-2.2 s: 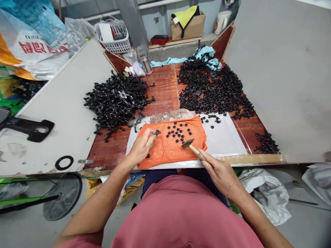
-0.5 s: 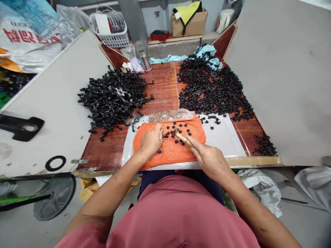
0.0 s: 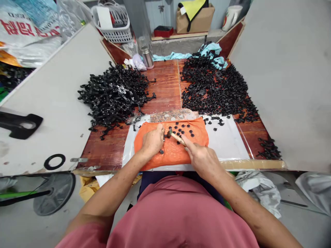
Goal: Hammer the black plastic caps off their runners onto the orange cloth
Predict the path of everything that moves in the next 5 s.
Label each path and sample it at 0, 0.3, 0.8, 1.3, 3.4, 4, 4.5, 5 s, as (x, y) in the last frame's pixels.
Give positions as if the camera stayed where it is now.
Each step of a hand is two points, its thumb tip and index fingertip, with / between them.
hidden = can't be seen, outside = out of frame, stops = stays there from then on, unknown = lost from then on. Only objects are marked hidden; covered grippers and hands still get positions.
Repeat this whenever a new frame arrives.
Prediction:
green-headed hammer with wooden handle: (179, 139) (186, 132) (190, 139) (178, 137) (198, 142) (182, 132) (179, 134) (214, 98)
left hand: (162, 131)/(161, 133) (160, 129)/(160, 131) (162, 131)/(161, 133) (162, 131)/(162, 133) (164, 132)/(160, 139) stops
right hand: (188, 148)/(182, 135) (194, 145)/(187, 129) (198, 150)/(192, 136) (189, 148)/(183, 134) (202, 152)/(196, 143) (191, 143)/(184, 129) (188, 143)/(179, 131) (215, 109)/(212, 108)

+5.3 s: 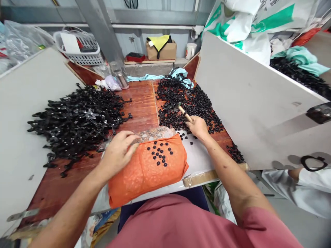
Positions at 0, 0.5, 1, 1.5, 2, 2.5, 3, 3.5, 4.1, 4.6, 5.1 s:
green-headed hammer with wooden handle: (187, 116) (171, 136) (185, 150) (183, 151) (180, 149) (160, 145) (154, 147) (164, 143) (179, 160) (178, 160) (164, 152)
black plastic runner with caps: hidden (168, 139) (144, 150) (144, 149) (146, 149) (145, 149) (145, 150) (137, 151) (146, 160) stops
left hand: (136, 143)/(140, 140) (167, 145)/(167, 136) (139, 151)/(139, 156) (141, 150)/(141, 153) (141, 150)/(142, 152) (142, 150)/(143, 152) (142, 150)/(143, 152) (129, 150)/(133, 143) (144, 154)/(145, 159) (147, 154)/(147, 160) (147, 155)/(147, 159)
right hand: (186, 123)/(187, 125) (162, 154)/(168, 149) (182, 162)/(181, 159) (182, 163)/(181, 160) (183, 157)/(180, 158) (168, 155)/(161, 143) (163, 154)/(155, 143) (170, 153)/(165, 140) (186, 169)/(180, 156) (186, 169)/(179, 156) (171, 162)/(164, 149)

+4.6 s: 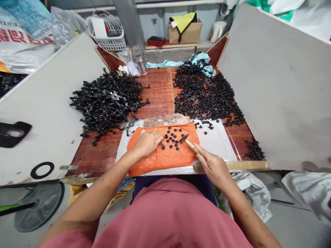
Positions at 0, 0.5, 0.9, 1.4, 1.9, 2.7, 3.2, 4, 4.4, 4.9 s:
green-headed hammer with wooden handle: (191, 146) (178, 137) (178, 131) (174, 136) (175, 138) (182, 126) (179, 139) (177, 140) (173, 151) (181, 150)
black plastic runner with caps: (162, 143) (161, 143) (161, 143) (162, 143) (156, 148) (154, 151) (154, 151) (155, 151) (150, 152) (156, 155)
left hand: (162, 137)/(161, 142) (161, 137)/(161, 142) (162, 137)/(161, 143) (162, 137)/(161, 143) (155, 143)/(152, 151) (151, 149)/(150, 155) (151, 149)/(150, 154) (151, 149)/(150, 154) (147, 149)/(148, 156) (154, 150)/(152, 158)
right hand: (199, 155)/(192, 142) (185, 146)/(179, 134) (185, 141)/(180, 129) (182, 143)/(176, 131) (177, 143)/(179, 144) (183, 135)/(184, 137) (181, 140)/(182, 143) (179, 144)/(179, 145) (180, 152)/(177, 151) (183, 156)/(181, 147)

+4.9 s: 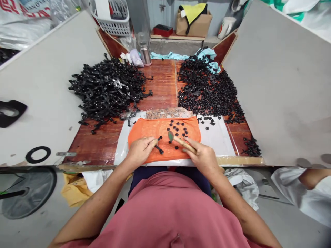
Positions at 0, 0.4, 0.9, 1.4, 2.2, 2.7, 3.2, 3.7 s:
green-headed hammer with wooden handle: (183, 143) (195, 151) (194, 147) (185, 141) (183, 140) (177, 155) (196, 157) (198, 155)
black plastic runner with caps: (158, 146) (165, 147) (167, 148) (166, 148) (164, 149) (165, 153) (173, 155) (173, 157)
left hand: (156, 141)/(154, 149) (164, 142)/(160, 150) (166, 144)/(163, 150) (166, 144)/(165, 149) (172, 153)/(162, 140) (165, 143)/(165, 137) (172, 144)/(170, 147) (172, 146)/(172, 148)
right hand: (185, 149)/(183, 140) (201, 160)/(197, 150) (201, 157)/(196, 145) (191, 153)/(186, 140) (177, 156)/(179, 155) (175, 163)/(175, 162) (203, 168)/(198, 155) (204, 166)/(200, 152)

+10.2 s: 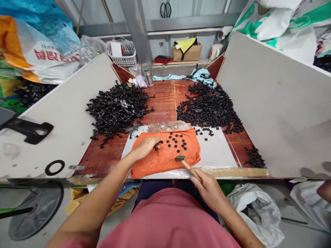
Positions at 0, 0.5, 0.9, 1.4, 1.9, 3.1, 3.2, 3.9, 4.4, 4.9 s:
green-headed hammer with wooden handle: (189, 168) (185, 169) (185, 170) (185, 168) (185, 169) (175, 141) (176, 138) (175, 138) (175, 134) (179, 147)
black plastic runner with caps: (158, 144) (160, 141) (163, 142) (163, 143) (163, 143) (164, 144) (164, 144) (161, 145) (163, 150) (166, 148)
left hand: (158, 140)/(157, 148) (160, 137)/(157, 145) (162, 138)/(160, 146) (162, 138)/(160, 146) (163, 139)/(161, 146) (162, 141)/(162, 147) (162, 140)/(161, 147) (158, 143)/(163, 142) (162, 149)/(166, 144) (166, 145)/(169, 146)
right hand: (192, 176)/(189, 177) (188, 176)/(183, 174) (188, 176)/(182, 172) (188, 175)/(181, 167) (189, 175)/(181, 167) (183, 148)/(176, 137) (182, 146)/(176, 135) (181, 146)/(174, 135) (173, 143)/(170, 139) (170, 159)/(174, 158)

